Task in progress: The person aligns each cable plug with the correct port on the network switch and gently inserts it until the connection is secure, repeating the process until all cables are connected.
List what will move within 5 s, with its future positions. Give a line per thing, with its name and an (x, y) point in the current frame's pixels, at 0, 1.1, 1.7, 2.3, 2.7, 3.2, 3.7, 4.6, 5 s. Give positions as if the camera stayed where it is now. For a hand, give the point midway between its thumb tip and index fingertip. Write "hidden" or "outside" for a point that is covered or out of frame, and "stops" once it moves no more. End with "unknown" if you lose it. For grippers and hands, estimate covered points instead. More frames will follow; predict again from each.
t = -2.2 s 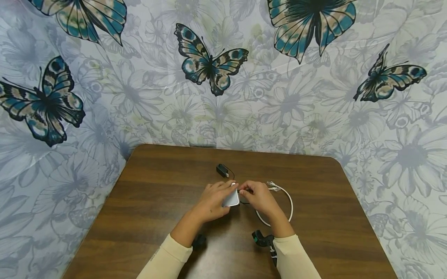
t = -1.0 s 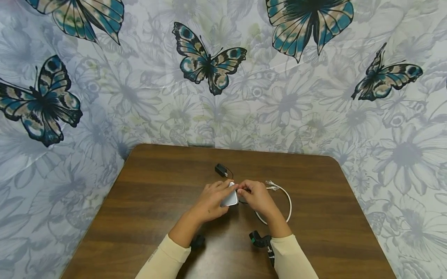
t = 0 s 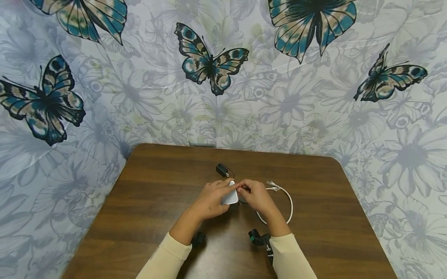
white network switch: (229, 195) (218, 189) (215, 190) (214, 190) (214, 191) stops
black power adapter with cable: (239, 199) (234, 192) stops
left hand: (234, 196) (223, 190) (220, 191) (219, 193) (218, 193) stops
right hand: (237, 190) (246, 183) (249, 183) (253, 182) (255, 183) (258, 186) (259, 189) stops

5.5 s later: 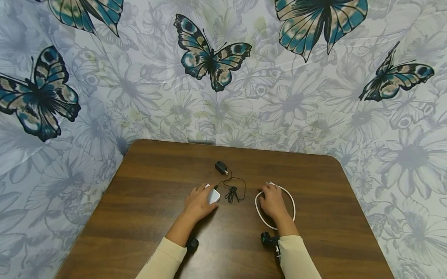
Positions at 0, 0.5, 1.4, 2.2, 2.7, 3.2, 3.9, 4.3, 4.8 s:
white ethernet cable: (295, 210) (294, 213) (250, 225) (244, 223) stops
left hand: (216, 195) (219, 193) (232, 197) (240, 201) (241, 202) (241, 206) stops
right hand: (261, 195) (259, 197) (253, 195) (249, 192) (247, 191) (247, 191) (263, 186) (263, 183) (265, 182)

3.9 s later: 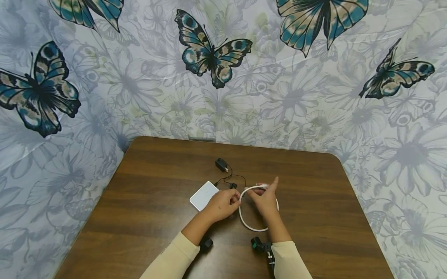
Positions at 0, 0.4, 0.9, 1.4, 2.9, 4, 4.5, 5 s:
white ethernet cable: (243, 220) (243, 221) (243, 221) (245, 220) (258, 215) (286, 211) (288, 210) (289, 208)
left hand: (240, 203) (241, 203) (241, 204) (241, 204) (230, 195) (215, 195) (213, 196) (211, 197)

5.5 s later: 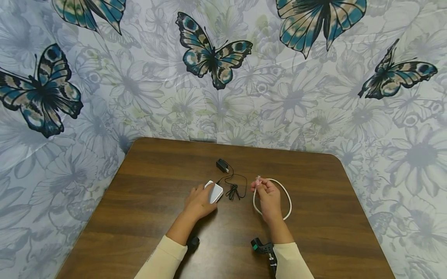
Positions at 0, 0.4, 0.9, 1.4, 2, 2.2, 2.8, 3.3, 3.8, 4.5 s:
white network switch: (213, 192) (218, 190) (219, 190) (222, 190) stops
white ethernet cable: (291, 205) (286, 197) (284, 191) (283, 189) (280, 187) (280, 189) (279, 189) (281, 186) stops
left hand: (214, 194) (218, 190) (220, 188) (222, 189) stops
right hand: (256, 181) (249, 186) (245, 187) (238, 194) (233, 196) (233, 197) (232, 196) (233, 199) stops

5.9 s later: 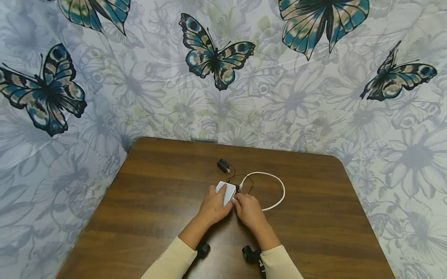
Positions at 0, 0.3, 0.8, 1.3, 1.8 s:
right hand: (233, 202) (234, 203) (239, 200) (247, 198) (252, 196)

